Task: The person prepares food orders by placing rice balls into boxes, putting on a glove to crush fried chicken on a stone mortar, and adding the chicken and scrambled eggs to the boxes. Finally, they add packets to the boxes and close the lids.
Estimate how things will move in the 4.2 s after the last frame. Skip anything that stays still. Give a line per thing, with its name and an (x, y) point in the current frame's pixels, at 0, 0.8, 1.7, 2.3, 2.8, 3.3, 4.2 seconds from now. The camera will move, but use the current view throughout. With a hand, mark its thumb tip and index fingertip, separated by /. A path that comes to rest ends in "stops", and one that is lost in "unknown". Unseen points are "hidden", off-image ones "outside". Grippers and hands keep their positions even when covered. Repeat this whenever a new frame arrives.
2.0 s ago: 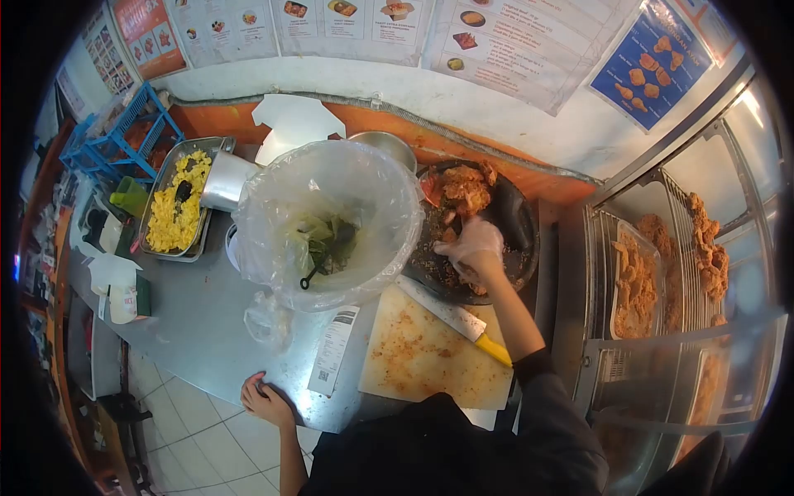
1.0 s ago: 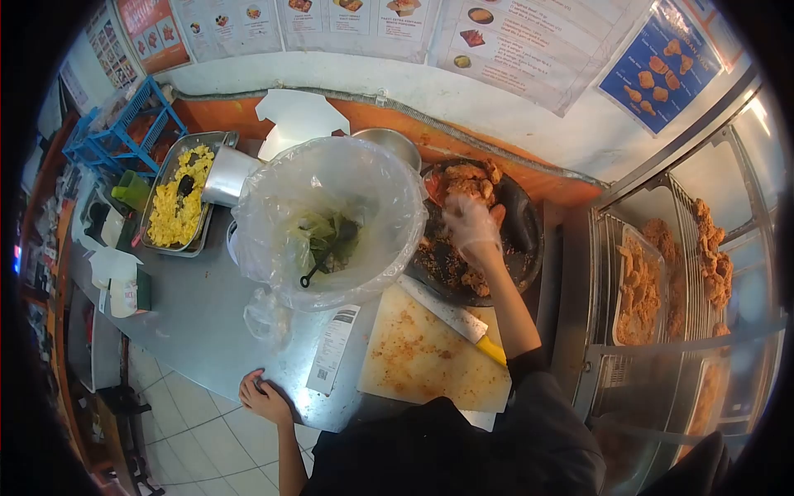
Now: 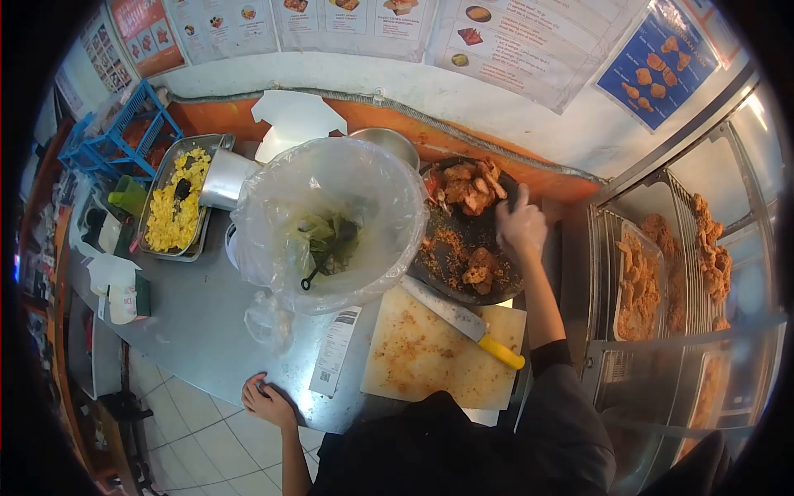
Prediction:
small fried chicken piece: (480, 270) (480, 270) (480, 270) (467, 269) (484, 268) (101, 300) (135, 295)
black stone pestle: (511, 213) (493, 262) (520, 231) (519, 254) stops
left hand: (265, 388)/(261, 379) (263, 391)/(261, 380) (266, 389)/(266, 381) (266, 389)/(267, 382) (133, 342)/(125, 330) (131, 309)/(125, 287) (128, 313)/(120, 290)
right hand: (502, 206)/(523, 183) (486, 254)/(500, 237) (514, 236)/(525, 228) (467, 258)/(486, 248) (521, 261)/(513, 253) (109, 297)/(108, 278) (131, 282)/(133, 281)

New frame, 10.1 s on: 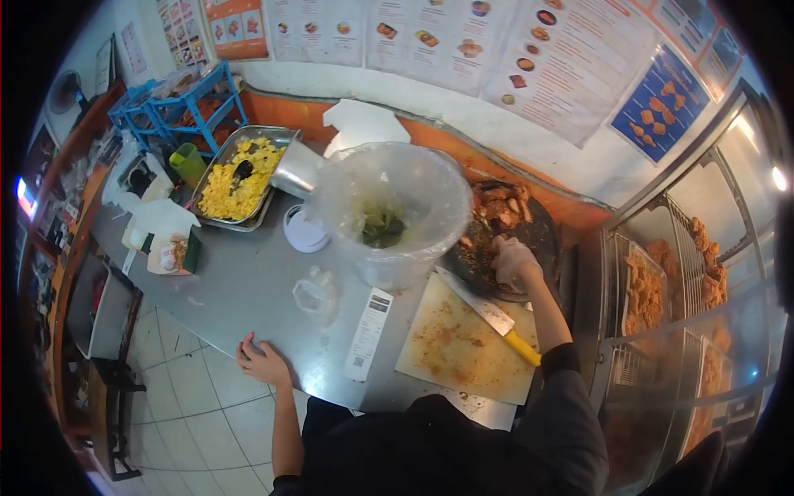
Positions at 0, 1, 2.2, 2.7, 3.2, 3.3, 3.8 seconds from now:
large dark fried chicken piece: (659, 252) (659, 252) (659, 252) (643, 243) (621, 231) (556, 234) (507, 256)
black stone pestle: (542, 248) (542, 248) (542, 248) (542, 248) (542, 248) (542, 248) (540, 266)
left hand: (260, 346)/(250, 338) (142, 278)/(134, 272) (253, 285)/(232, 280) unknown
right hand: (504, 269)/(499, 247) (134, 239)/(135, 228) (648, 248)/(650, 248) unknown

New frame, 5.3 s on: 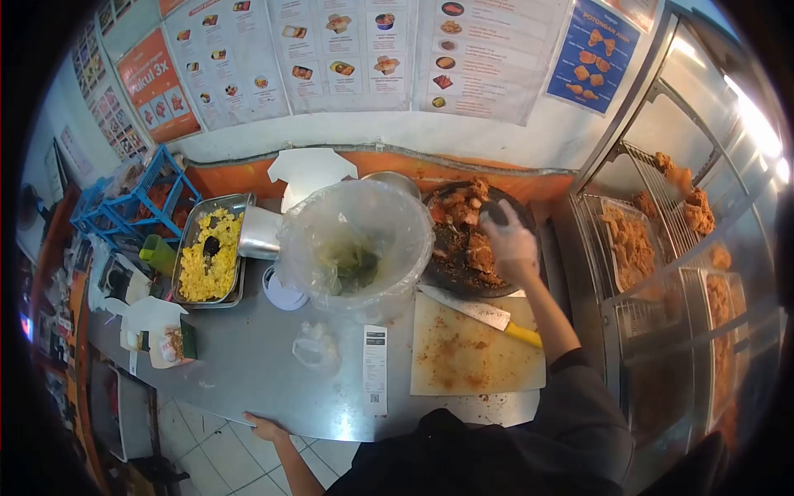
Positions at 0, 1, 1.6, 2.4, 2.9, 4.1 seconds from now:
black stone pestle: (496, 217) (535, 268) stops
right hand: (485, 231)/(496, 219) (484, 267)/(468, 244) (497, 254)/(484, 230) (494, 258)/(488, 238) (495, 246)/(498, 245) (493, 249)/(489, 244)

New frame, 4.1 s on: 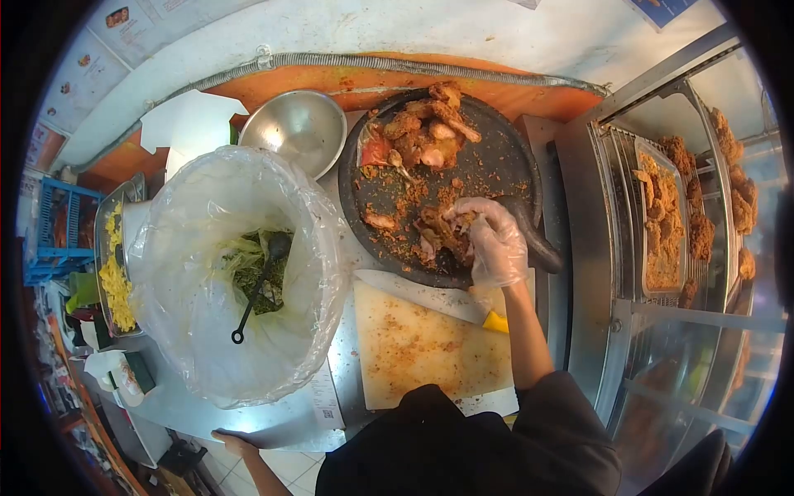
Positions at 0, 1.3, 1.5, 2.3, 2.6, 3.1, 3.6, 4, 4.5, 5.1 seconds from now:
thin small chicken bone: hidden hidden hidden hidden hidden hidden (470, 197) (496, 169) stops
right hand: (471, 221)/(465, 213) (446, 252)/(451, 224) (444, 256)/(454, 210) (456, 214)/(459, 200) (462, 203)/(465, 198) (459, 211)/(459, 200) (481, 197)/(477, 194) (522, 171)/(517, 163) (459, 234)/(459, 215) (456, 247)/(459, 232)

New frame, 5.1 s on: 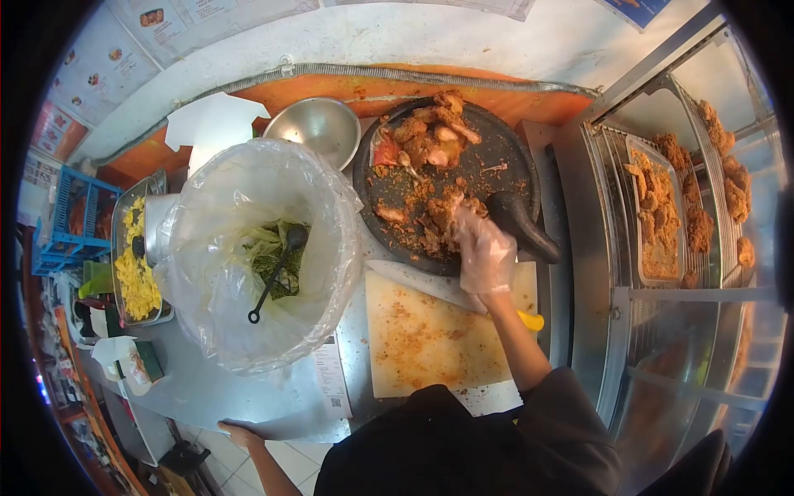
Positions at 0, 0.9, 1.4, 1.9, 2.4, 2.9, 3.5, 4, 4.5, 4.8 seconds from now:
large dark fried chicken piece: (452, 213) (442, 217) (443, 209) (450, 215) (445, 201) (436, 219) (430, 230) (464, 281) (107, 386) (66, 350)
left hand: (216, 419)/(238, 425) (216, 420)/(237, 420) (217, 419)/(236, 421) (217, 419)/(236, 420) (217, 420)/(236, 419) (217, 420)/(233, 418) (219, 420)/(233, 417) (297, 475)/(299, 477) (211, 465)/(210, 462) (85, 388)/(77, 380)
right hand: (460, 235)/(461, 222) (432, 237)/(438, 225) (446, 240)/(444, 231) (462, 217)/(467, 201) (449, 212)/(445, 190) (435, 248)/(449, 234) (422, 249)/(438, 235) (485, 274)/(473, 257) (81, 387)/(79, 360) (66, 362)/(64, 354)

